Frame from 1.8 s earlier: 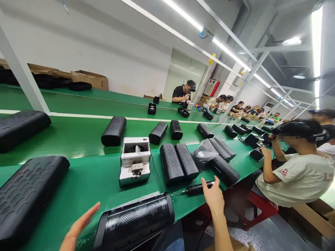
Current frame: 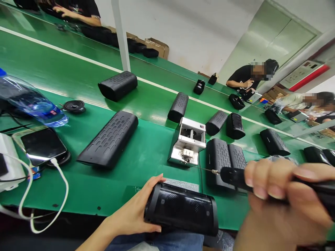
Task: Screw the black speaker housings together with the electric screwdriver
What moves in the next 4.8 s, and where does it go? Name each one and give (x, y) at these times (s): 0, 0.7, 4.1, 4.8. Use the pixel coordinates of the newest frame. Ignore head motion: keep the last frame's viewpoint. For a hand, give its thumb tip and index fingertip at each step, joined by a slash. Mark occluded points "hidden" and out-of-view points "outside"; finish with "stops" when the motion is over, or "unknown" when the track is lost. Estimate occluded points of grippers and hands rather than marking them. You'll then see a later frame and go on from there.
black electric screwdriver: (288, 185) (254, 140) (252, 147) (252, 144)
left hand: (158, 232)/(160, 175) (159, 233)/(163, 177) (112, 196)/(118, 217) (107, 238)/(109, 243)
right hand: (295, 190)/(306, 185) (219, 127)/(229, 125) (220, 137)/(229, 135) (215, 136)/(223, 137)

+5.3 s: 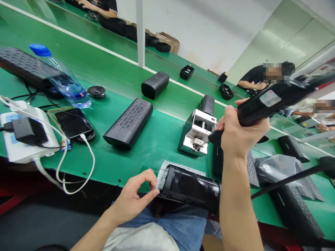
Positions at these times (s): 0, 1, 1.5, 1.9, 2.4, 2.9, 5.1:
black electric screwdriver: (256, 109) hidden hidden (276, 178) (280, 179) (294, 152) (283, 138)
left hand: (157, 189)/(151, 194) (150, 184)/(156, 180) (167, 207)/(168, 160) (169, 196)/(174, 166) (169, 200)/(176, 165) (167, 201)/(175, 162) (166, 201)/(175, 161)

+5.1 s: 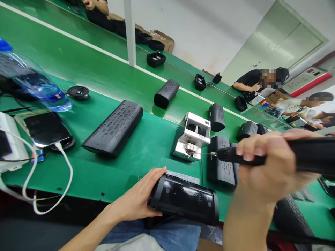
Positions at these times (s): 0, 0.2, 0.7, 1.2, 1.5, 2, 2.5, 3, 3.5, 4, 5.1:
black electric screwdriver: (283, 154) (270, 135) (279, 153) (274, 171) (272, 181) (267, 186) (266, 157) (266, 129) (257, 120) (271, 151) (266, 165)
right hand: (273, 141)/(299, 142) (236, 123)/(245, 128) (253, 138)/(266, 138) unknown

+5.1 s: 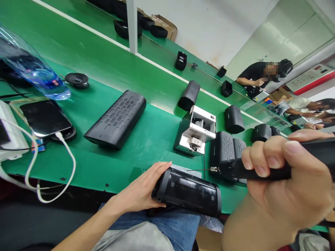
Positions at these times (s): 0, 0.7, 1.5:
black electric screwdriver: (288, 162) (274, 153) (248, 130)
right hand: (275, 145)/(294, 140) (250, 139)/(272, 133) (224, 125)/(241, 116)

